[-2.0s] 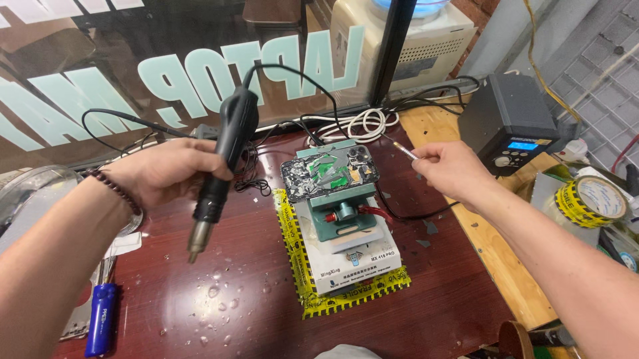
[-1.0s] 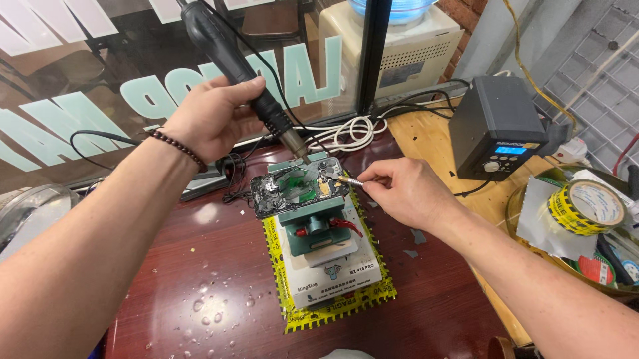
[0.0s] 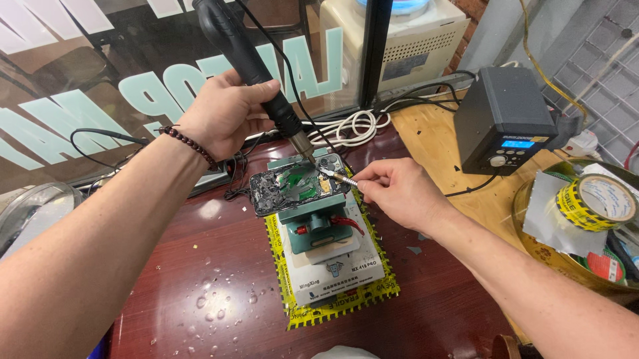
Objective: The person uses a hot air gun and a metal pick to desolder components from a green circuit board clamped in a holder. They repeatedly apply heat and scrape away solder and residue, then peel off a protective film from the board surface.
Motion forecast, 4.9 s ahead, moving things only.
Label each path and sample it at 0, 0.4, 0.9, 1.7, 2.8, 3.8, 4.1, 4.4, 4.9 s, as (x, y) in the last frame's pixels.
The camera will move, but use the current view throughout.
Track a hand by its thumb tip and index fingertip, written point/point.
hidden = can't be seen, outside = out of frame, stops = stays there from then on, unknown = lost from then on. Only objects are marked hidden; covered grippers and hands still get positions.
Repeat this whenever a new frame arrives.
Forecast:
black hot air gun: (254, 74) (250, 72) (253, 73) (242, 72) (237, 73) (247, 77) (239, 73) (231, 76) (244, 82)
thin metal pick: (347, 181) (346, 179) (342, 183) (341, 180) (338, 181) (335, 175) (354, 161) (339, 182) (325, 183)
left hand: (274, 83)/(272, 82) (269, 82)/(267, 81) (275, 85)/(273, 84) (261, 77)/(260, 77) (254, 74)/(252, 75) (268, 86)/(268, 84) (255, 72)/(256, 73) (247, 80)/(248, 79) (262, 86)/(263, 84)
right hand: (361, 187)/(355, 185) (359, 185)/(358, 182) (353, 189)/(353, 188) (354, 189)/(354, 184) (350, 189)/(347, 182) (345, 180)/(339, 177) (359, 165)/(352, 169) (343, 190)/(341, 186) (332, 188)/(330, 182)

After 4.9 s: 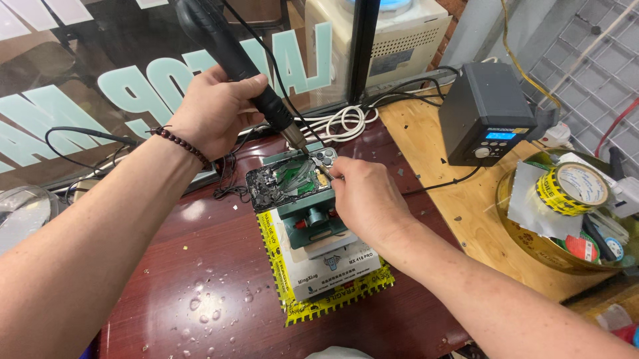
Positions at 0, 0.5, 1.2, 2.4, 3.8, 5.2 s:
black hot air gun: (244, 73) (224, 63) (213, 68) (218, 72) (180, 157) (250, 127)
thin metal pick: (327, 175) (338, 163) (330, 167) (325, 166) (360, 186) (362, 181)
left hand: (262, 77)/(262, 75) (245, 66)/(242, 66) (234, 73)/(236, 74) (238, 78)/(238, 78) (178, 180)/(180, 174) (255, 143)/(263, 136)
right hand: (335, 179)/(332, 174) (345, 167)/(344, 161) (339, 170)/(332, 168) (337, 170)/(341, 167) (364, 199)/(362, 191) (374, 195)/(373, 186)

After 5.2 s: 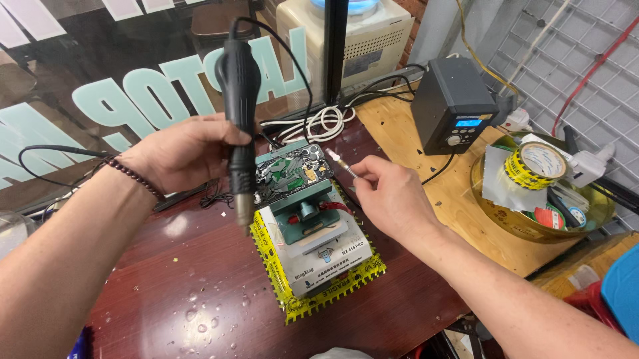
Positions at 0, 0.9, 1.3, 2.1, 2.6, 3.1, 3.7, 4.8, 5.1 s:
black hot air gun: (240, 125) (268, 59) (266, 58) (269, 63) (278, 57) (284, 57) (209, 129) (186, 160) (180, 165)
thin metal pick: (347, 169) (342, 164) (348, 160) (345, 170) (345, 173) (347, 173) (320, 173) (337, 179) (354, 183)
left hand: (245, 139)/(252, 133) (287, 68)/(287, 65) (287, 66)/(287, 64) (288, 72)/(288, 71) (295, 67)/(294, 60) (301, 66)/(299, 60) (215, 132)/(223, 129) (195, 168)/(194, 164) (183, 174)/(183, 169)
right hand: (360, 180)/(358, 172) (361, 168)/(353, 164) (366, 169)/(360, 166) (358, 176)/(353, 175) (357, 183)/(348, 178) (359, 183)/(352, 179) (329, 182)/(326, 176) (332, 197)/(339, 196) (340, 200)/(344, 205)

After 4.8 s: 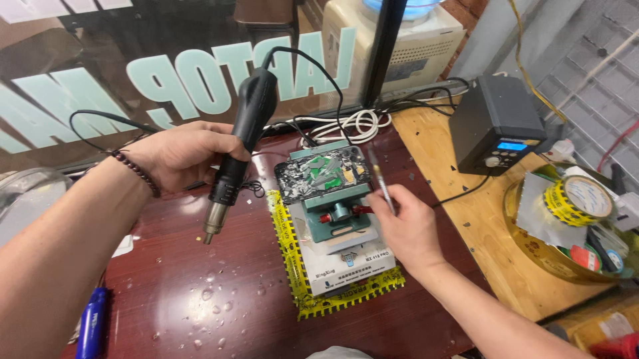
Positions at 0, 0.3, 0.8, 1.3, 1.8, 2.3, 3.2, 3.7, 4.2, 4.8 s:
black hot air gun: (241, 145) (236, 149) (216, 151) (212, 145) (223, 155) (220, 143) (215, 77) (230, 66) stops
thin metal pick: (382, 184) (398, 191) (375, 160) (339, 115) (383, 168) (391, 190) (312, 174) (311, 166) (311, 167) (311, 160)
left hand: (249, 154)/(248, 150) (237, 159)/(237, 154) (218, 161)/(216, 156) (217, 154)/(217, 149) (224, 165)/(223, 161) (229, 156)/(230, 152) (229, 78)/(230, 73) (246, 70)/(247, 66) stops
right hand: (375, 202)/(381, 203) (381, 207)/(384, 212) (369, 173)/(370, 180) (335, 137)/(339, 133) (376, 180)/(377, 191) (376, 216)/(392, 224) (317, 181)/(316, 178) (323, 171)/(317, 167) (320, 172)/(315, 168) (325, 165)/(316, 161)

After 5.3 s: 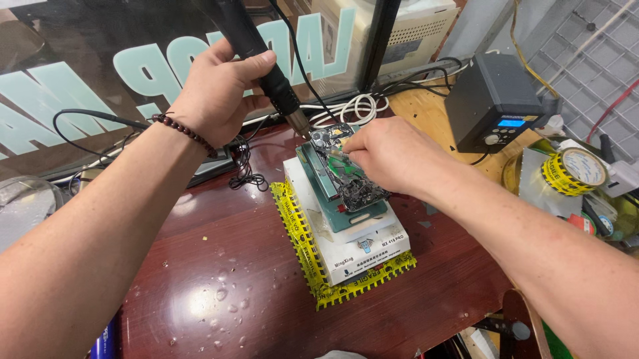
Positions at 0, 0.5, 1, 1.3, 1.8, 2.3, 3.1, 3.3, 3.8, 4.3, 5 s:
black hot air gun: (253, 52) (256, 54) (251, 53) (234, 62) (209, 77) (252, 35) (282, 36) (276, 36) (286, 36) stops
thin metal pick: (340, 148) (337, 155) (349, 165) (350, 149) (358, 137) (357, 122) (356, 116) (354, 112) (359, 116) (361, 115) (361, 121)
left hand: (270, 57)/(270, 50) (274, 58)/(272, 53) (269, 57)/(267, 53) (253, 65)/(252, 62) (224, 83)/(223, 75) (256, 30)/(254, 24) (293, 38)/(291, 36) (286, 39)/(285, 33) (297, 38)/(295, 35) (294, 37)/(291, 30) (300, 37)/(297, 33)
right hand: (354, 156)/(343, 153) (346, 162)/(344, 161) (350, 174)/(348, 165) (363, 158)/(359, 153) (370, 141)/(361, 134) (371, 124)/(362, 116) (371, 115)/(358, 112) (368, 112)/(357, 107) (375, 117)/(364, 110) (375, 114)/(361, 110) (375, 119)/(363, 116)

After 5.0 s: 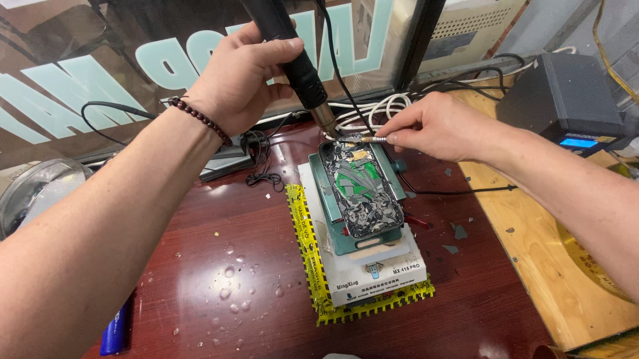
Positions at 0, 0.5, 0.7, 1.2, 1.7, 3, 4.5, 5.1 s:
black hot air gun: (284, 42) (283, 43) (285, 40) (288, 41) (286, 44) (211, 166) (530, 118) outside
thin metal pick: (374, 140) (375, 135) (373, 133) (374, 141) (374, 140) (393, 179) hidden hidden
left hand: (297, 46)/(295, 41) (294, 48)/(293, 41) (297, 45)/(296, 42) (301, 45)/(300, 37) (301, 49)/(301, 41) (219, 186)/(231, 171) (509, 141)/(578, 95) (617, 223)/(598, 202)
right hand: (391, 140)/(378, 133) (390, 138)/(377, 129) (393, 134)/(381, 125) (392, 142)/(380, 138) (391, 142)/(380, 140) (394, 198)/(394, 193) (523, 160)/(549, 137) outside

